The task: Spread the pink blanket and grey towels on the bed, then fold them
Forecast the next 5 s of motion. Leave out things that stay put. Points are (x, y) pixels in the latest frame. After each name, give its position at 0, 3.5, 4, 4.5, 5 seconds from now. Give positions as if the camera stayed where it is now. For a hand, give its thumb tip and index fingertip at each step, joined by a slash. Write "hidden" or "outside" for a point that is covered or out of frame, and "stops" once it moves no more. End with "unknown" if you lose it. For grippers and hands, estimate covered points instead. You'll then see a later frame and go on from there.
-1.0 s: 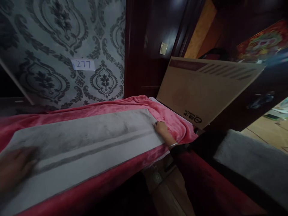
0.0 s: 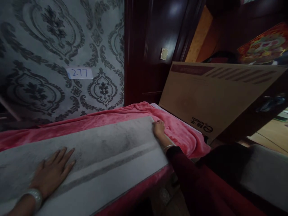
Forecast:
grey striped towel: (90, 161) (83, 190) stops
right hand: (153, 126)/(150, 123) (161, 136)/(162, 134) (158, 153)/(157, 144) (132, 172)/(131, 158) (149, 167)/(148, 155)

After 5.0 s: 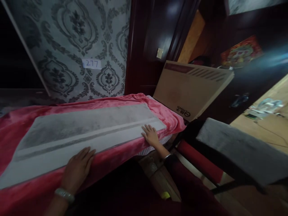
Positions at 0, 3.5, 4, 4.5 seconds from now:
grey striped towel: (92, 132) hidden (117, 136) (121, 133)

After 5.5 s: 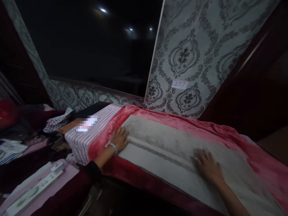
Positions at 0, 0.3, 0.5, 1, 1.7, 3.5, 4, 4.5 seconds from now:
grey striped towel: (178, 153) (178, 153) (178, 153) (178, 153) (178, 153) (149, 138) stops
left hand: (128, 139)/(128, 132) (129, 146)/(127, 136) (130, 147)/(128, 137) stops
right hand: (193, 156)/(193, 149) (136, 137)/(133, 131) (129, 132)/(126, 127) (135, 121)/(134, 118) (132, 118)/(135, 120) (273, 194)/(271, 192) (273, 192)/(271, 192) (266, 184)/(266, 182)

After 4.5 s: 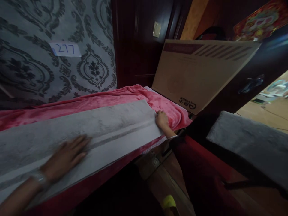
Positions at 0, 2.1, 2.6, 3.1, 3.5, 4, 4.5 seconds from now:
grey striped towel: (90, 137) (84, 144) (96, 141) (122, 133) stops
right hand: (155, 116)/(155, 114) (159, 119)/(161, 118) (145, 118)/(146, 110) (113, 121)/(105, 125) (111, 128)/(108, 121) (119, 125)/(117, 123) unknown

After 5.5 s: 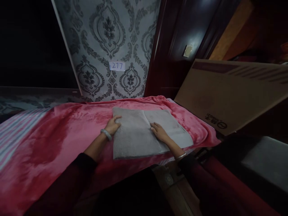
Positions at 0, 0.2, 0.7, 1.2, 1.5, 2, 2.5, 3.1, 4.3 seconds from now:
grey striped towel: (148, 131) (145, 130) (131, 134) (131, 134) (131, 136) (131, 136) (131, 135) (133, 134) (133, 134)
right hand: (150, 128)/(149, 124) (152, 125)/(151, 122) (145, 132)/(145, 126) (137, 141)/(135, 136) (132, 144)/(133, 146) (134, 146)/(137, 150) (133, 149)/(135, 152) (132, 151)/(133, 152) (132, 151)/(134, 154)

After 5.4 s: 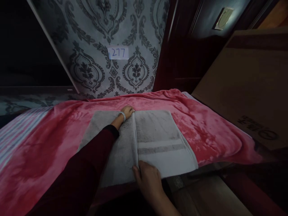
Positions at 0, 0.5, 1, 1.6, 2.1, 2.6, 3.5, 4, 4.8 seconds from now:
grey striped towel: (136, 142) (136, 143) (136, 143) (134, 138) (134, 141) (115, 145) (119, 143) (117, 142) hidden
left hand: (133, 111)/(134, 112) (132, 109)/(132, 109) (131, 118)/(133, 113) (135, 141)/(136, 129) (135, 142)/(136, 130) (110, 127)/(116, 133) (109, 144)/(111, 132) (104, 138)/(101, 127) unknown
right hand: (136, 167)/(137, 171) (127, 165)/(127, 152) (115, 180)/(113, 157) (182, 140)/(183, 134) (177, 134)/(172, 132) unknown

